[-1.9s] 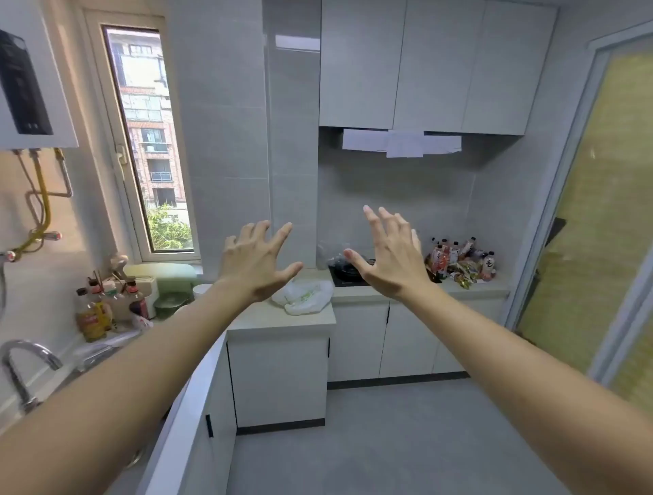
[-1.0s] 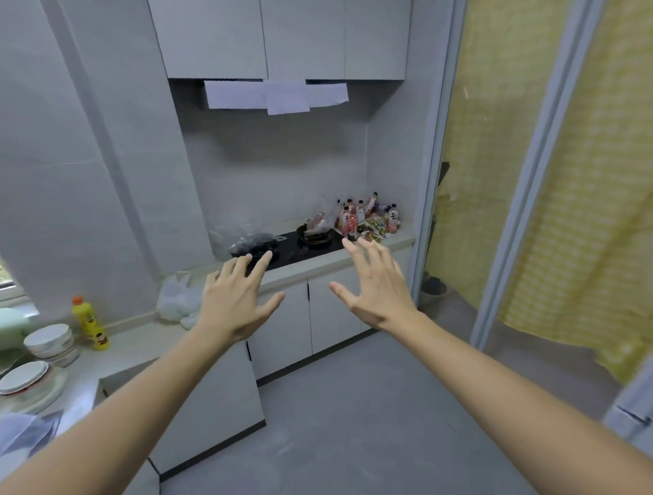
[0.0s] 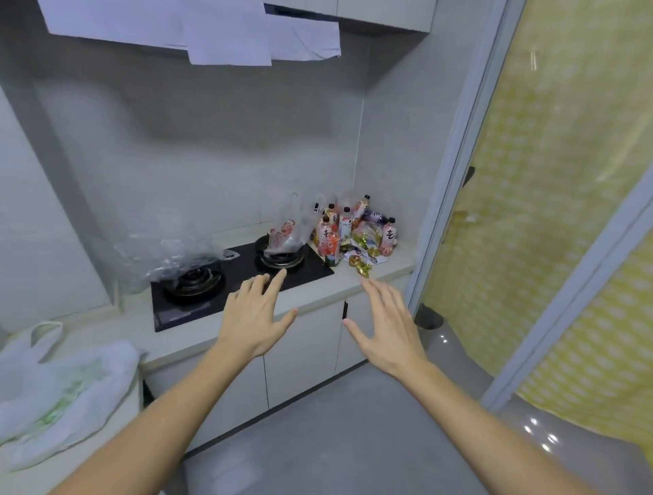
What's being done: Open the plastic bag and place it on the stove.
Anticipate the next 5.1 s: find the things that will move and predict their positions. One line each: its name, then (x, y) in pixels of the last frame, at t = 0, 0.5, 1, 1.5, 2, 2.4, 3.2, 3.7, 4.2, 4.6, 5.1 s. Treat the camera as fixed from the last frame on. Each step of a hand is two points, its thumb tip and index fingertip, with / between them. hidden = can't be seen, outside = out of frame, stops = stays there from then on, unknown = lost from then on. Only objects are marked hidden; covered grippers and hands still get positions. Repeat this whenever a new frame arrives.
translucent plastic bag with red print: (287, 234) (287, 234) (287, 234) (294, 238) (285, 250) (292, 252) (279, 239) (268, 253) (264, 260) (267, 261) (258, 263)
left hand: (295, 307)/(280, 272) (316, 242)/(305, 225) (311, 216)/(302, 205) (305, 207)/(297, 198) (295, 203)/(289, 199) (300, 205)/(297, 199) (268, 192)/(267, 196) (256, 215)/(256, 213) (248, 234)/(253, 223) (251, 235)/(264, 224) (253, 236)/(241, 238)
right hand: (347, 316)/(365, 277) (344, 252)/(356, 230) (335, 216)/(340, 199) (320, 206)/(324, 195) (319, 201)/(319, 202) (329, 202)/(328, 201) (306, 184)/(300, 184) (291, 196)/(306, 204) (285, 225)/(278, 221) (290, 228)/(274, 224) (280, 239)/(270, 234)

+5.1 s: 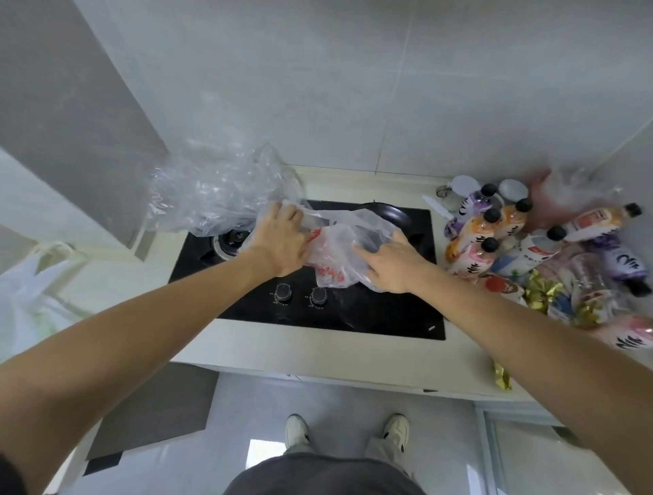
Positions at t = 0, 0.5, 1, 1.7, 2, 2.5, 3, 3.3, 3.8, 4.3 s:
translucent plastic bag with red print: (337, 248) (343, 245) (344, 259) (356, 257) (355, 261) (362, 285) (370, 283) (374, 281) (368, 320) (366, 331)
left hand: (312, 249)/(296, 234) (309, 258)/(308, 247) (314, 259)/(306, 251) (312, 259)/(288, 252) (313, 271)/(285, 254) (305, 299)/(317, 281) (322, 300)/(346, 289) (330, 298)/(321, 291) (317, 343)/(303, 327) (300, 340)/(331, 341)
right hand: (365, 266)/(354, 241) (373, 259)/(382, 259) (354, 261)/(346, 260) (411, 270)/(403, 267) (404, 282)/(396, 257) (412, 309)/(400, 297) (427, 303)/(413, 303) (426, 298)/(439, 300) (418, 346)/(414, 317) (419, 337)/(410, 323)

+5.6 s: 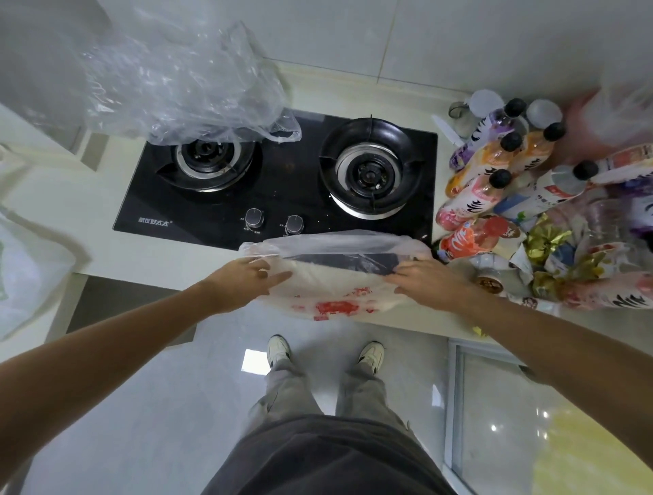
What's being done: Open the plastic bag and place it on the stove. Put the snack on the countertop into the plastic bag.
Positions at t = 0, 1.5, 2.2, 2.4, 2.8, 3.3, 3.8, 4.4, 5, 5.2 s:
translucent plastic bag with red print: (335, 278) (330, 290) (218, 258) (192, 251) (180, 225) (191, 233) (177, 227) (177, 218) stops
left hand: (258, 295)/(283, 272) (278, 322)/(273, 270) (146, 299)/(140, 248) (105, 285)/(101, 235) (73, 245)/(75, 209) (96, 253)/(103, 200) (78, 234)/(86, 202) (156, 230)/(173, 192) (418, 321)/(428, 283) (459, 323)/(462, 293)
right hand: (399, 292)/(390, 280) (375, 318)/(372, 258) (256, 288)/(246, 240) (221, 278)/(212, 231) (193, 243)/(204, 234) (185, 261)/(203, 206) (163, 240)/(170, 204) (213, 240)/(233, 210) (463, 344)/(482, 318) (499, 350)/(514, 326)

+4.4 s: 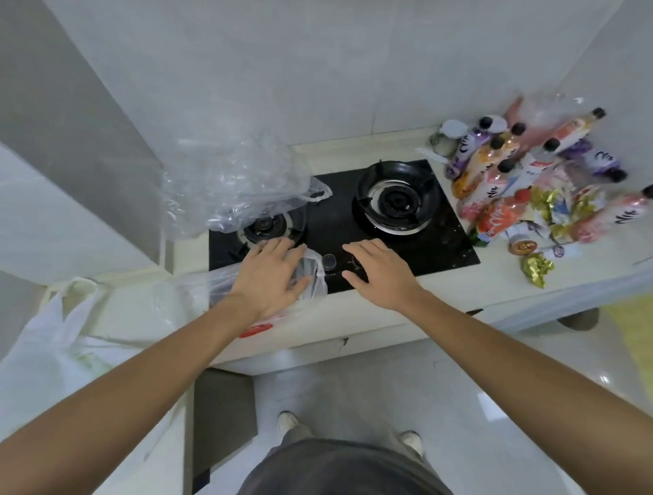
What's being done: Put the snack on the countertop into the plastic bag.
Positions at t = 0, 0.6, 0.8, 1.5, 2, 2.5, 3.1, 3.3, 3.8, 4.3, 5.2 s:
gold foil snack packet: (537, 268) (537, 268) (537, 268) (543, 262) (539, 270) (499, 281) (322, 342) (281, 337) (255, 290) (260, 282) (253, 284)
long white snack packet with brown logo: (558, 252) (558, 252) (558, 252) (554, 251) (546, 263) (527, 280) (366, 320) (324, 314) (289, 290) (279, 280) (280, 281)
left hand: (309, 276)/(301, 247) (522, 272)/(510, 246) (544, 267)/(529, 248) (562, 265)/(541, 252) (557, 272)/(539, 252) (526, 277)/(507, 269) (343, 337)/(316, 337) (297, 333)/(271, 332) (263, 287)/(241, 283) (259, 287)/(245, 277) (415, 257)/(410, 231)
right hand: (345, 272)/(347, 246) (556, 280)/(556, 257) (576, 279)/(574, 259) (578, 260)/(564, 243) (564, 270)/(569, 267) (535, 282)/(545, 276) (367, 326)/(368, 322) (321, 318)/(328, 319) (284, 286)/(289, 291) (278, 279)/(280, 281) (434, 269)/(445, 249)

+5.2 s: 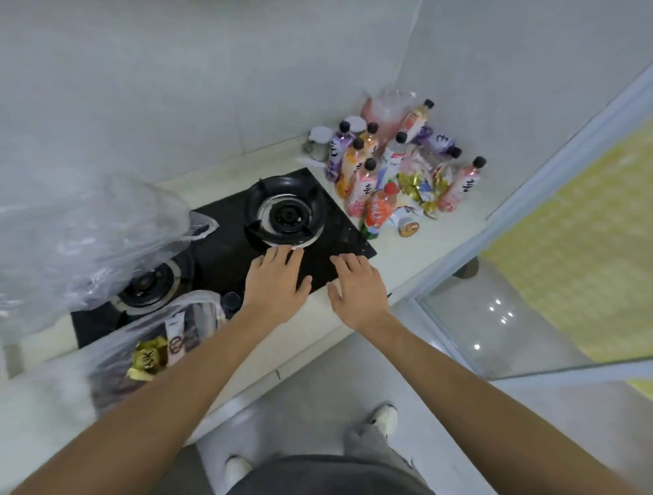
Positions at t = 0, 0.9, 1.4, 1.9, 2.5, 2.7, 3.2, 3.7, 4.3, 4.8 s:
cone snack with round brown lid: (407, 226) (407, 226) (411, 227) (407, 231) (414, 235) (416, 233) (399, 271) (309, 396) (132, 431) (61, 403)
yellow and white snack pouch: (430, 208) (430, 208) (423, 210) (432, 226) (436, 230) (432, 228) (403, 255) (310, 347) (161, 370) (101, 377)
left hand: (309, 276)/(298, 251) (434, 220)/(422, 210) (418, 226)/(412, 220) (413, 228)/(401, 225) (421, 242)/(409, 229) (423, 240)/(411, 228) (406, 273)/(390, 265) (314, 392)/(301, 395) (153, 430)/(124, 431) (76, 402)/(58, 403)
right hand: (330, 282)/(336, 258) (448, 224)/(445, 206) (439, 227)/(426, 208) (440, 232)/(433, 216) (446, 237)/(450, 227) (441, 235)/(444, 227) (414, 260)/(410, 248) (320, 359)/(304, 346) (164, 386)/(149, 366) (103, 389)/(85, 373)

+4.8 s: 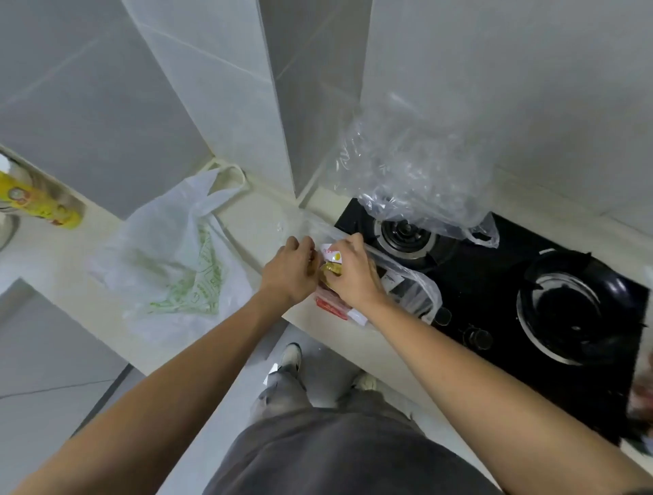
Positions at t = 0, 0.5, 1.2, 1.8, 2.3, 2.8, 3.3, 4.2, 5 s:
white cone-shaped snack wrapper: outside outside outside outside outside outside outside (440, 456) (327, 283)
yellow and white snack pouch: outside outside outside outside outside outside outside (504, 436) (370, 286)
left hand: (315, 267)/(309, 255) (306, 258)/(313, 243) (420, 309)/(432, 289) outside outside outside outside (457, 479)/(431, 466) (337, 291)/(316, 286)
right hand: (328, 274)/(332, 254) (319, 264)/(328, 254) (436, 325)/(451, 315) outside outside outside outside (502, 450)/(513, 456) (364, 287)/(372, 297)

